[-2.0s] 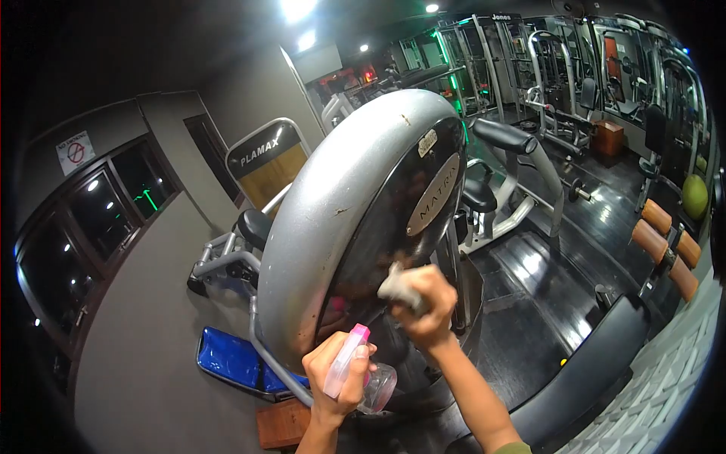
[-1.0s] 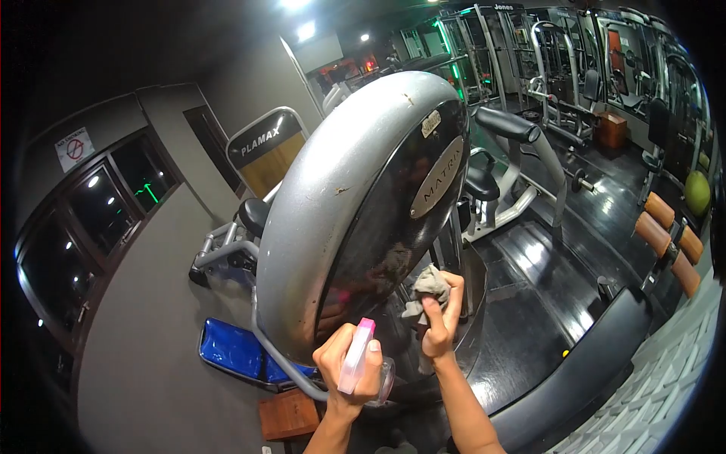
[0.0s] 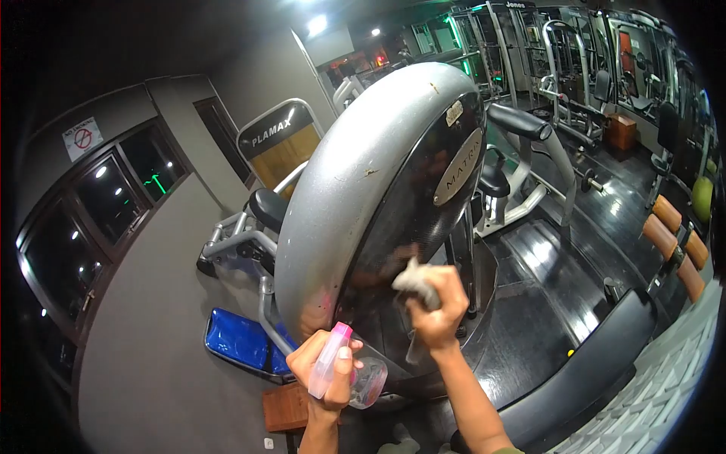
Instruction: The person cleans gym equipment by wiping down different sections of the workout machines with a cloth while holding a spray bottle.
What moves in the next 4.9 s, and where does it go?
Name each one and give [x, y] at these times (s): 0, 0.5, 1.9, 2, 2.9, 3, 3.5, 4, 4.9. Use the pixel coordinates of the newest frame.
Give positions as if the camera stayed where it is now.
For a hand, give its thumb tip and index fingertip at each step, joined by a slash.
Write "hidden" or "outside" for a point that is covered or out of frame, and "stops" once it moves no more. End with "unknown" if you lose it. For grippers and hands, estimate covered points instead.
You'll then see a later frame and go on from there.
clear spray bottle with pink nozzle: [349, 370] [332, 376] [272, 375] [268, 374] [253, 370] [252, 371] [256, 371] [261, 373] [298, 385]
grey cleaning cloth: [416, 284] [413, 268] [278, 229] [263, 254] [253, 300] [265, 282] [301, 317] [308, 345] [343, 340]
left hand: [346, 348]/[348, 339] [325, 355]/[333, 344] [258, 340]/[292, 335] [255, 341]/[290, 339] [244, 339]/[274, 344] [245, 338]/[275, 345] [249, 340]/[277, 345] [252, 347]/[282, 348] [294, 367]/[317, 362]
right hand: [405, 293]/[415, 274] [399, 281]/[413, 256] [277, 249]/[276, 218] [266, 278]/[263, 250] [260, 316]/[249, 289] [270, 294]/[257, 266] [299, 320]/[294, 309] [313, 349]/[299, 339] [349, 341]/[335, 338]

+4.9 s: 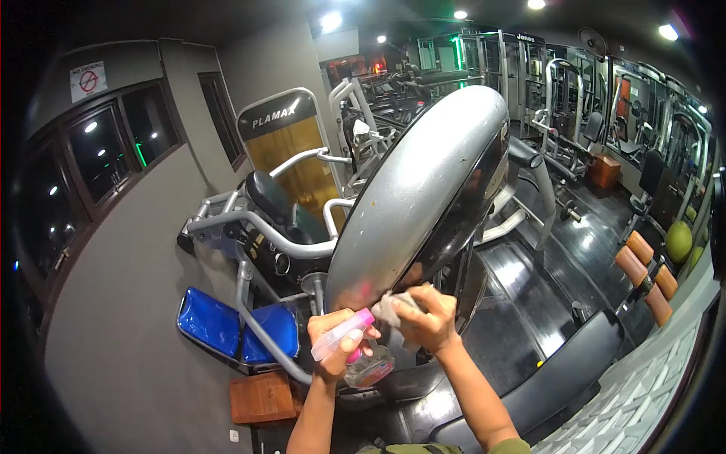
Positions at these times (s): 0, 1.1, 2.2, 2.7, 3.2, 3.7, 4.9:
clear spray bottle with pink nozzle: [355, 353] [368, 341] [309, 360] [276, 350] [260, 349] [244, 349] [263, 365]
grey cleaning cloth: [395, 309] [425, 296] [386, 305] [327, 302] [303, 301] [306, 267] [367, 330]
left hand: [358, 332]/[372, 329] [366, 334]/[373, 327] [316, 344]/[325, 341] [289, 337]/[294, 341] [271, 342]/[277, 344] [254, 343]/[260, 346] [273, 354]/[281, 357]
right hand: [396, 311]/[393, 305] [407, 303]/[428, 296] [374, 312]/[384, 293] [327, 312]/[322, 293] [307, 315]/[309, 300] [311, 278]/[313, 266] [358, 323]/[373, 323]

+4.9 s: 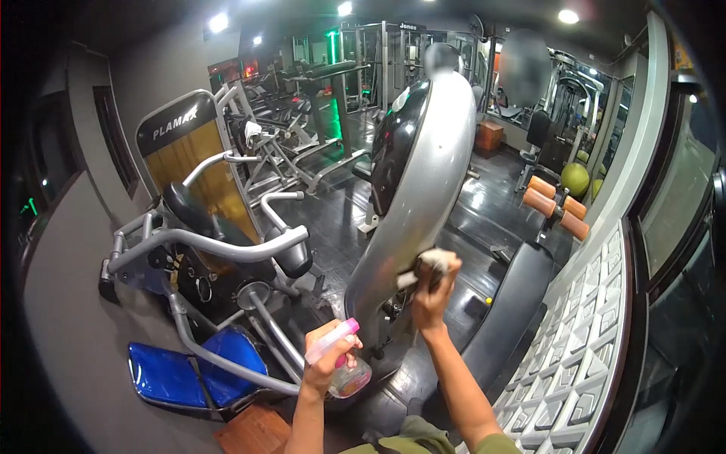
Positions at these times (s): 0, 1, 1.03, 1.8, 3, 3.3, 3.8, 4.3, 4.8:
clear spray bottle with pink nozzle: [341, 361] [371, 327] [371, 326] [325, 308] [283, 295] [274, 285] [266, 294] [268, 298] [278, 303]
grey cleaning cloth: [430, 266] [423, 277] [415, 286] [403, 284] [353, 222] [335, 260] [339, 242] [342, 245] [353, 286]
left hand: [351, 339]/[355, 340] [366, 309]/[368, 310] [367, 310]/[368, 311] [340, 295]/[343, 302] [297, 289]/[298, 294] [286, 277]/[289, 282] [278, 287]/[280, 292] [281, 291]/[283, 296] [289, 296]/[291, 300]
right hand: [420, 263]/[432, 257] [405, 279]/[422, 273] [398, 289]/[415, 280] [393, 287]/[402, 267] [355, 235]/[355, 213] [343, 263]/[346, 263] [346, 246]/[350, 246] [347, 253]/[353, 251] [362, 300]/[353, 278]

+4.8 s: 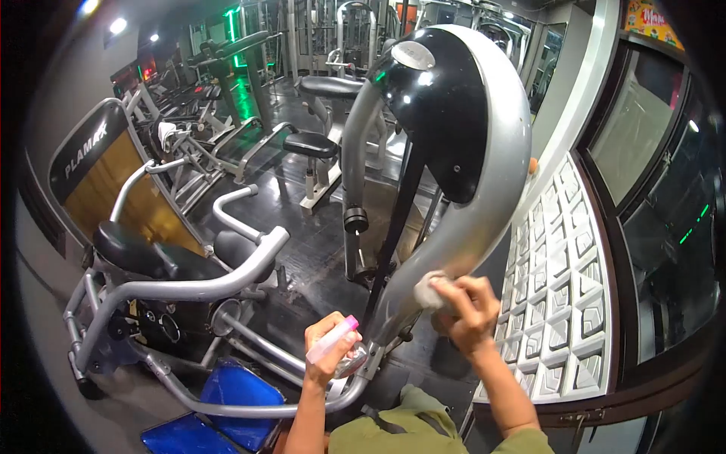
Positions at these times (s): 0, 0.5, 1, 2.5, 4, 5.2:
clear spray bottle with pink nozzle: [341, 348] [378, 358] [394, 365] [444, 354] [332, 358] [313, 348]
grey cleaning cloth: [431, 291] [425, 314] [439, 310] [446, 301] [390, 324] [388, 322]
left hand: [352, 334]/[354, 336] [398, 350]/[392, 349] [408, 354]/[405, 354] [443, 332]/[443, 340] [350, 344]/[348, 349] [328, 335]/[328, 341]
right hand: [442, 301]/[437, 283] [432, 316]/[433, 303] [433, 307]/[442, 299] [441, 302]/[445, 291] [392, 329]/[395, 315] [391, 329]/[393, 319]

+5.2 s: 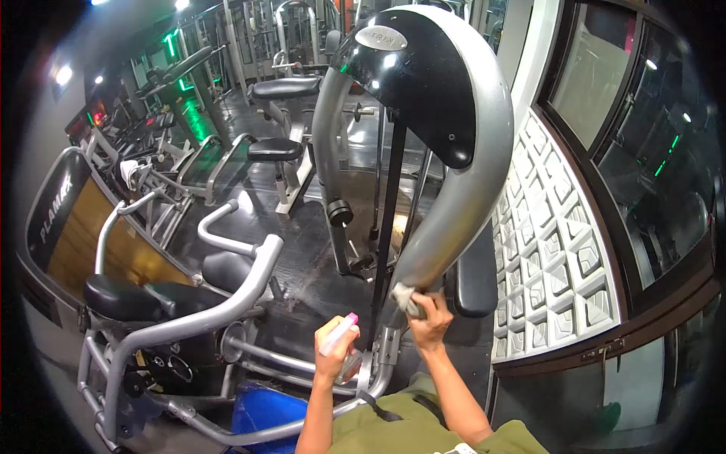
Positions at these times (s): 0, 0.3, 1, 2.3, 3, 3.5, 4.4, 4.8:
clear spray bottle with pink nozzle: [344, 346] [352, 347] [378, 346] [343, 352] [335, 354] [347, 359] [375, 367] [364, 398]
grey cleaning cloth: [407, 301] [409, 313] [424, 307] [371, 328] [384, 340] [387, 341] [415, 338] [380, 349]
left hand: [356, 328]/[356, 335] [366, 331]/[366, 337] [390, 329]/[389, 335] [355, 335]/[355, 340] [346, 339]/[345, 343] [361, 349]/[358, 352] [382, 360]/[375, 363] [371, 388]/[368, 392]
right hand: [411, 307]/[412, 296] [410, 312]/[419, 303] [425, 300]/[424, 297] [388, 320]/[381, 316] [401, 324]/[393, 320] [403, 327]/[398, 324] [413, 343]/[420, 332] [383, 358]/[378, 347]

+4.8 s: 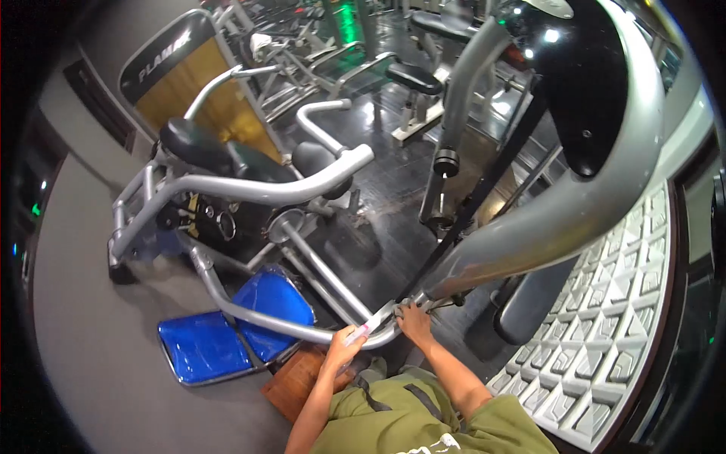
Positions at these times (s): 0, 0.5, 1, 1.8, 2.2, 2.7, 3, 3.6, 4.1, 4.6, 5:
clear spray bottle with pink nozzle: [354, 342] [346, 363] [335, 367] [332, 341] [344, 344] [352, 355] [355, 367] [347, 380] [317, 382] [289, 379] [275, 367]
grey cleaning cloth: [403, 308] [393, 317] [399, 310] [414, 328] [424, 317] [401, 337] [383, 350] [378, 340] [383, 322] [378, 326] [377, 325]
left hand: [366, 337]/[362, 338] [358, 348]/[356, 349] [346, 353]/[344, 355] [347, 334]/[341, 339] [359, 337]/[355, 341] [366, 345]/[363, 348] [367, 354]/[365, 358] [356, 365]/[354, 368] [326, 367]/[324, 370] [301, 366]/[299, 368] [286, 356]/[286, 357]
right hand: [399, 317]/[403, 305] [393, 312]/[396, 307] [399, 317]/[401, 307] [416, 323]/[423, 321] [418, 317]/[430, 317] [402, 336]/[408, 336] [405, 333]/[409, 335] [388, 345]/[392, 334] [390, 328]/[389, 318] [377, 326]/[381, 322] [374, 329]/[378, 327]

